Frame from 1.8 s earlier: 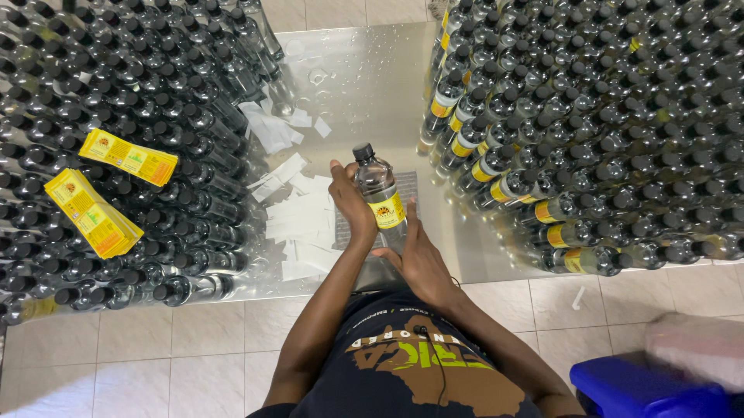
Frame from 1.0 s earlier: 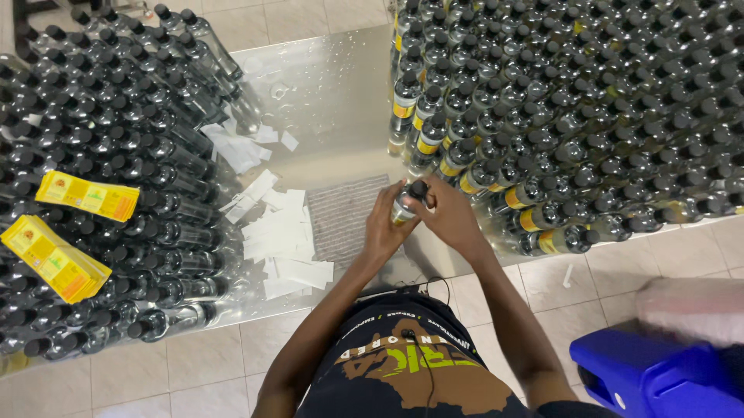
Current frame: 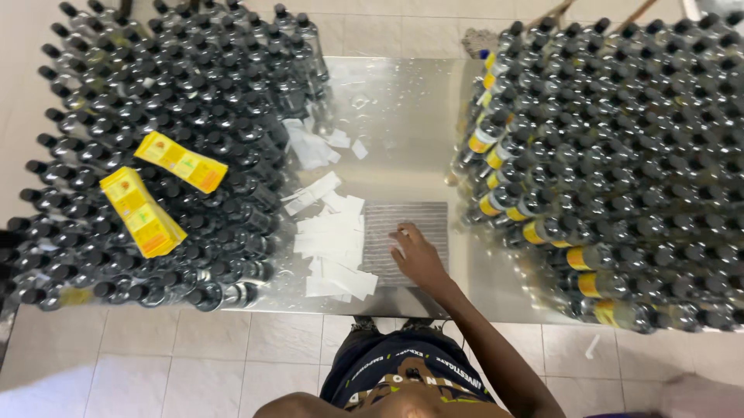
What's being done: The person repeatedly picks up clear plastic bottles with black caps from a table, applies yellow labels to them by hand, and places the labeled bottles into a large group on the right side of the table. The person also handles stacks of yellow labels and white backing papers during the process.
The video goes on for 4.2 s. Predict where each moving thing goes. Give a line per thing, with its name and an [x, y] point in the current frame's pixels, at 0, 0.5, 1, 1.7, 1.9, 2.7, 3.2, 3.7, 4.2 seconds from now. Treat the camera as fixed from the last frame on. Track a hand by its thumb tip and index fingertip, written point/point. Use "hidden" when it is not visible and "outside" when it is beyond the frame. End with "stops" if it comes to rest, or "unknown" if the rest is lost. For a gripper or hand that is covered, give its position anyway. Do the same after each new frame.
clear bottle with black cap: hidden hidden [249, 190] [389, 232] [411, 249] [396, 244] [410, 238] [415, 235] [415, 235]
yellow label: [181, 161] [181, 161] [181, 161] [181, 161] [181, 161] [188, 164] [198, 165] [395, 246] [439, 343]
right hand: [393, 249]/[390, 234] [270, 195]/[260, 184] [245, 196]/[247, 175] [396, 174]/[399, 178] [404, 196]/[412, 204] [384, 226]/[414, 210] [397, 242]/[422, 221] [385, 263]/[398, 222] [457, 368]/[441, 320]

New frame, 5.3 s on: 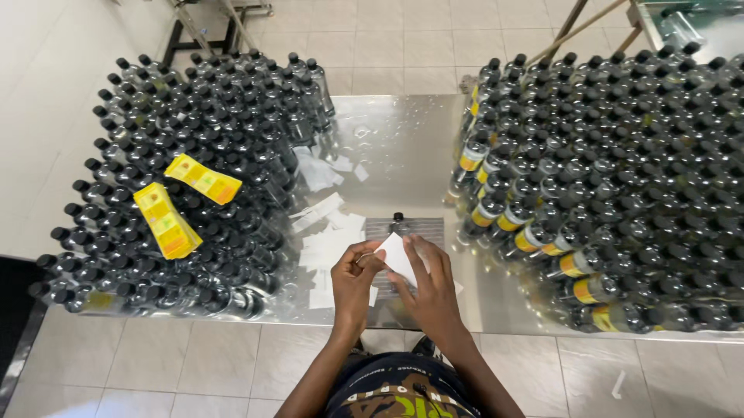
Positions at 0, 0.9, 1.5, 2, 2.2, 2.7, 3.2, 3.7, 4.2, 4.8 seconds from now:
yellow label: [399, 258] [389, 267] [415, 233] [408, 248] [400, 254] [403, 274] [402, 274] [373, 257] [393, 252] [394, 251]
left hand: [384, 257]/[381, 245] [374, 248]/[373, 234] [385, 251]/[381, 246] [390, 254]/[387, 246] [390, 258]/[388, 249] [394, 261]/[393, 250] [399, 258]/[406, 252] [364, 244]/[357, 224] [386, 253]/[379, 238] [366, 246]/[378, 247]
right hand: [389, 274]/[405, 237] [380, 261]/[394, 227] [439, 245]/[512, 239] [388, 265]/[394, 239] [389, 266]/[396, 239] [399, 257]/[404, 241] [414, 250]/[409, 249] [431, 268]/[430, 262] [414, 251]/[411, 246] [409, 250]/[407, 250]

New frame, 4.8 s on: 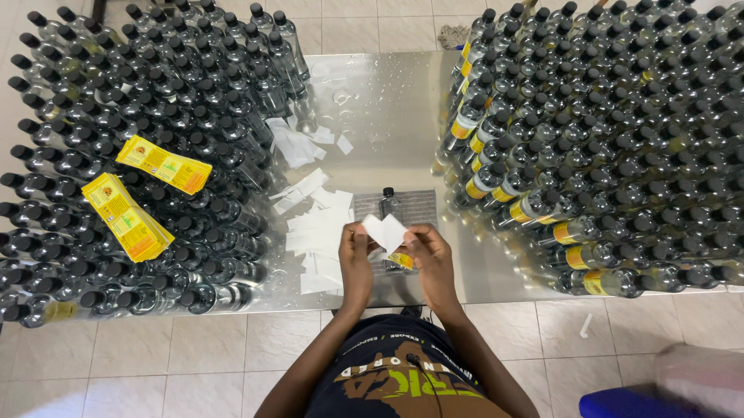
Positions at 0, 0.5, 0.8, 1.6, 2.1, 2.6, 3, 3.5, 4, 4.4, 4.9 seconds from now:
yellow label: [392, 236] [406, 224] [450, 211] [405, 208] [381, 213] [394, 238] [392, 234] stops
white backing paper: [373, 228] [341, 225] [290, 219] [300, 224] stops
left hand: [360, 231]/[372, 230] [308, 219]/[320, 223] [287, 224]/[269, 223] [415, 231]/[404, 216] [369, 219]/[366, 217] [382, 237]/[379, 242] stops
right hand: [407, 234]/[404, 233] [450, 225]/[450, 223] [470, 215]/[472, 211] [414, 221]/[411, 207] [403, 256]/[404, 244] [404, 238]/[410, 241] [398, 230]/[405, 236] [400, 230]/[407, 234] [400, 231]/[406, 234] [399, 230]/[406, 234] [389, 233]/[412, 231]

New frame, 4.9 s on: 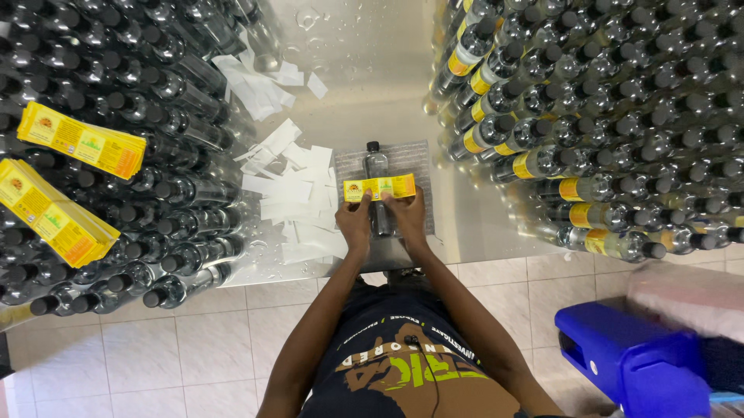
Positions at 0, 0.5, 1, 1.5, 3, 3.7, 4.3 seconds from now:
clear bottle with black cap: [379, 192] [382, 200] [374, 276] [399, 296] [399, 256] [376, 232] [379, 230]
yellow label: [379, 188] [381, 194] [377, 261] [400, 279] [404, 237] [388, 229] [384, 237]
left hand: [373, 191]/[366, 200] [332, 182]/[329, 178] [357, 185]/[358, 170] [386, 184]/[400, 175] [379, 152]/[386, 125] [335, 151]/[356, 163] [323, 165]/[355, 172]
right hand: [378, 193]/[403, 184] [394, 226]/[426, 189] [407, 247]/[391, 198] [401, 225]/[431, 156] [397, 259]/[392, 229] [369, 263]/[362, 257] [362, 265]/[399, 216]

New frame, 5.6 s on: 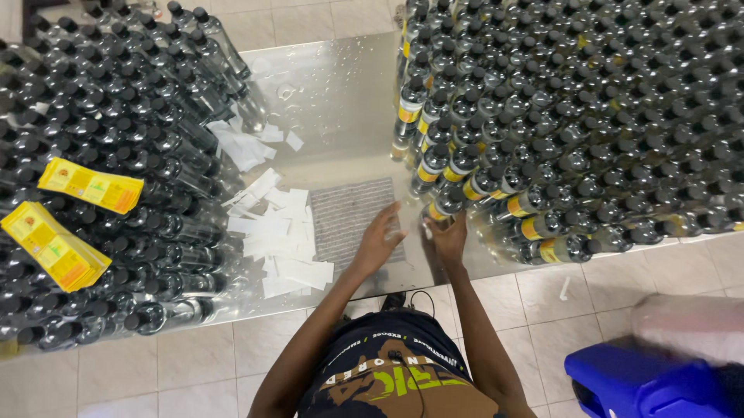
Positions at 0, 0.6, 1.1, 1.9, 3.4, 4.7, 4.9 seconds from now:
clear bottle with black cap: hidden hidden [191, 230] [360, 227] [358, 234] stops
yellow label: [439, 210] [442, 195] stops
yellow label: [91, 186] [91, 186] [94, 188] [118, 205] [327, 222] [334, 223] [328, 233]
left hand: [406, 233]/[398, 204] [148, 233]/[130, 216] [141, 217]/[140, 207] [108, 217]/[98, 207] [326, 224]/[323, 216] [312, 226]/[313, 214] [315, 225]/[312, 205]
right hand: [417, 220]/[450, 200] [408, 214]/[447, 206] [203, 243]/[187, 210] [346, 231]/[374, 219] [327, 234]/[324, 210] [367, 233]/[362, 238] [382, 227]/[376, 234]

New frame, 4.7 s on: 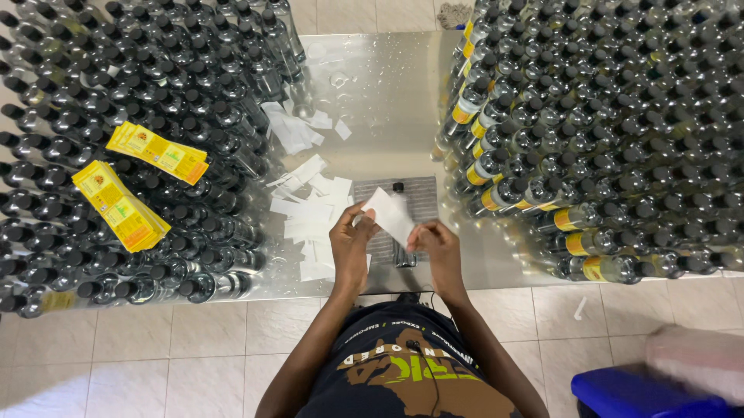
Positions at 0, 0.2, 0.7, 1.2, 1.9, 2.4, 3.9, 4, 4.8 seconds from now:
yellow label: [391, 216] [385, 225] [395, 229] [403, 233] [393, 213] [398, 202] [406, 230] stops
white backing paper: hidden hidden hidden hidden [334, 217] [307, 232] stops
left hand: [369, 216]/[370, 204] [372, 215]/[370, 196] [386, 221]/[378, 194] [397, 230]/[399, 210] [307, 211]/[312, 207] [353, 220]/[372, 224] [389, 225]/[385, 228] [388, 223]/[385, 227] [384, 223]/[379, 227]
right hand: [420, 230]/[414, 234] [437, 225]/[429, 232] [413, 223]/[410, 216] [408, 224]/[405, 216] [431, 216]/[426, 209] [413, 224]/[399, 219] [424, 226]/[424, 226] stops

